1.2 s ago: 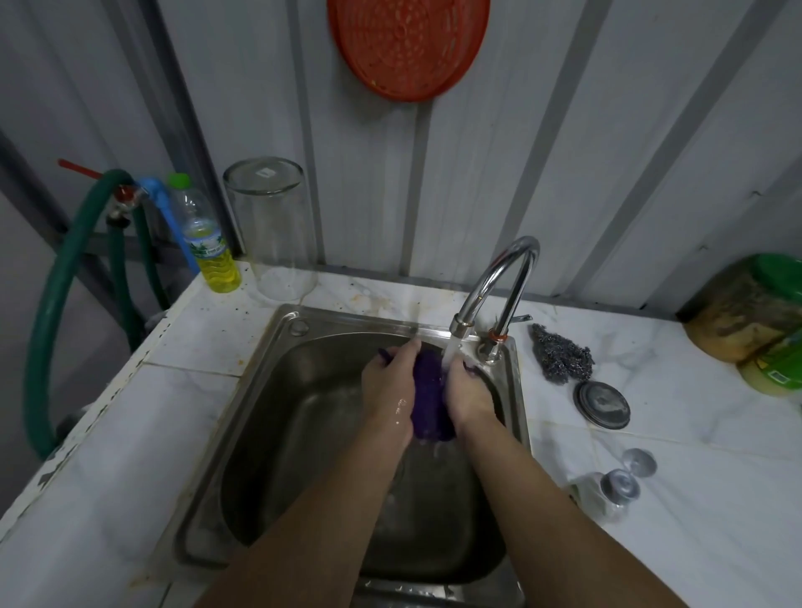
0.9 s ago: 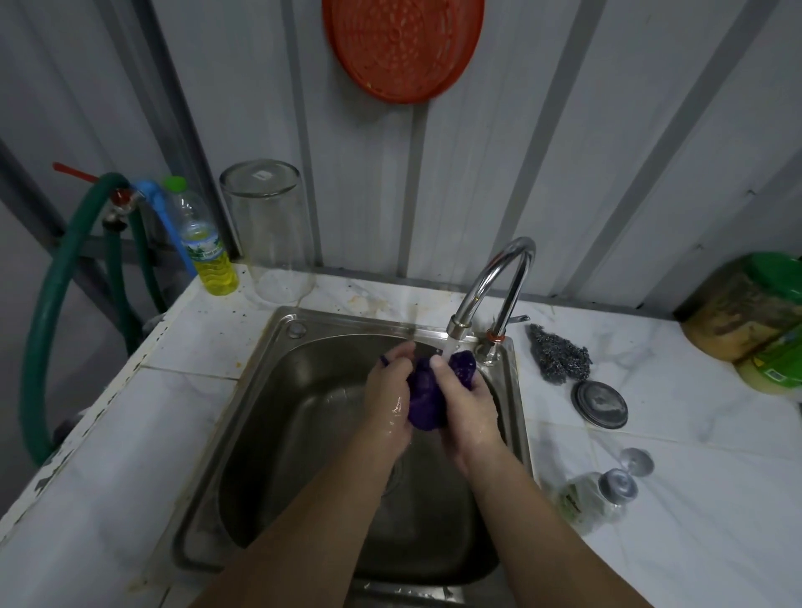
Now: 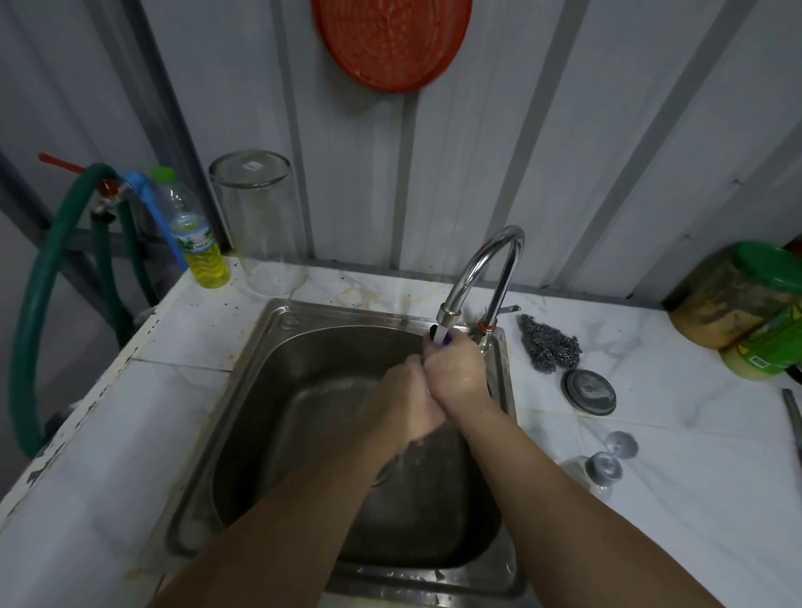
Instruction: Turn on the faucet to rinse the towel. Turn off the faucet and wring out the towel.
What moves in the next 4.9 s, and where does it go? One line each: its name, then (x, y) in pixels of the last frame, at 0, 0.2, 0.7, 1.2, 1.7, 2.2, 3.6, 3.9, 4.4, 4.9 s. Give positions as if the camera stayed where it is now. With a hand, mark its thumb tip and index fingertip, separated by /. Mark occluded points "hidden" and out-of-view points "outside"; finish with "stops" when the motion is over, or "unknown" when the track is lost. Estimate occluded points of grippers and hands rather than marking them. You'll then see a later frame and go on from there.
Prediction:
purple towel: (437, 338) (426, 384) (434, 391) (427, 381) (421, 386) (441, 384) (431, 365) (430, 365) (433, 400) (419, 424)
left hand: (442, 397)/(428, 377) (444, 394)/(439, 391) (455, 420)/(456, 400) (451, 393)/(440, 374) (407, 334)/(424, 358) (460, 372)/(453, 372) (436, 350)/(433, 355) (435, 349)/(431, 357) (436, 374)/(457, 393) (456, 444)/(443, 444)
right hand: (426, 333)/(424, 342) (426, 329)/(422, 337) (415, 348)/(420, 349) (435, 343)/(430, 338) (434, 343)/(428, 344) (467, 316)/(435, 333) (512, 288)/(496, 296) (506, 284)/(501, 296) (444, 356)/(436, 359) (393, 382)/(412, 385)

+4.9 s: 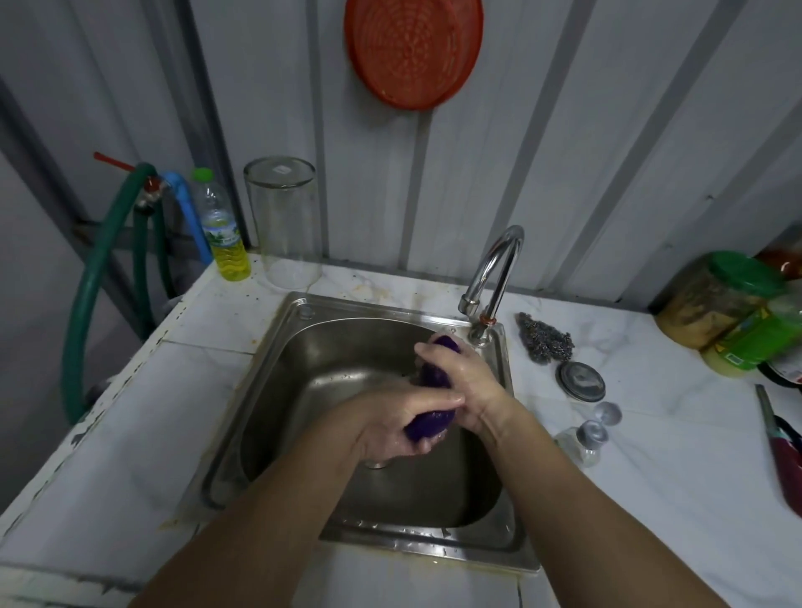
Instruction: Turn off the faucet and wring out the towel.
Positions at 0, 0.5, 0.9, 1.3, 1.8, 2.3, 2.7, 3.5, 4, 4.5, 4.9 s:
purple towel: (434, 389) (434, 359) (428, 372) (425, 378) (426, 391) (424, 384) (432, 381) (407, 396) (430, 404) (448, 436) (503, 526)
left hand: (465, 404)/(453, 407) (440, 408)/(420, 379) (445, 403)/(399, 326) (405, 318)/(420, 343) (430, 342)/(434, 368) (435, 386)/(436, 377) (453, 418)/(437, 398) (393, 342)/(411, 340) (399, 311)/(427, 340) (425, 415)/(421, 384) (481, 508)/(471, 474)
right hand: (410, 354)/(427, 355) (414, 360)/(418, 356) (432, 348)/(445, 341) (445, 333)/(430, 354) (409, 361)/(394, 371) (429, 343)/(420, 343) (428, 338)/(419, 357) (429, 373)/(434, 384) (444, 376)/(431, 373) (478, 434)/(466, 410) (528, 511)/(523, 497)

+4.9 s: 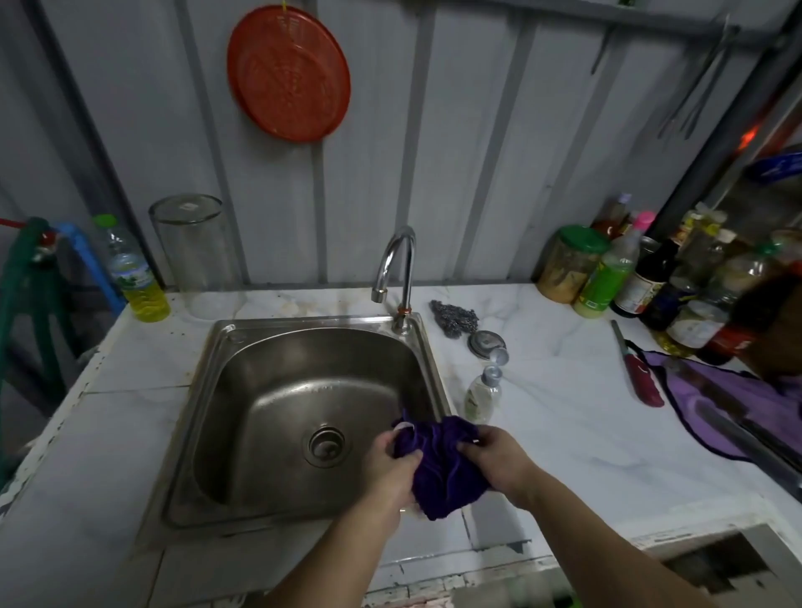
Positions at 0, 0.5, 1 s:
purple towel: (440, 464) (448, 482) (445, 484)
left hand: (420, 455)/(408, 431) (424, 480)/(416, 460) (408, 466)/(389, 470)
right hand: (456, 447)/(452, 439) (464, 469)/(473, 475) (478, 470)/(485, 462)

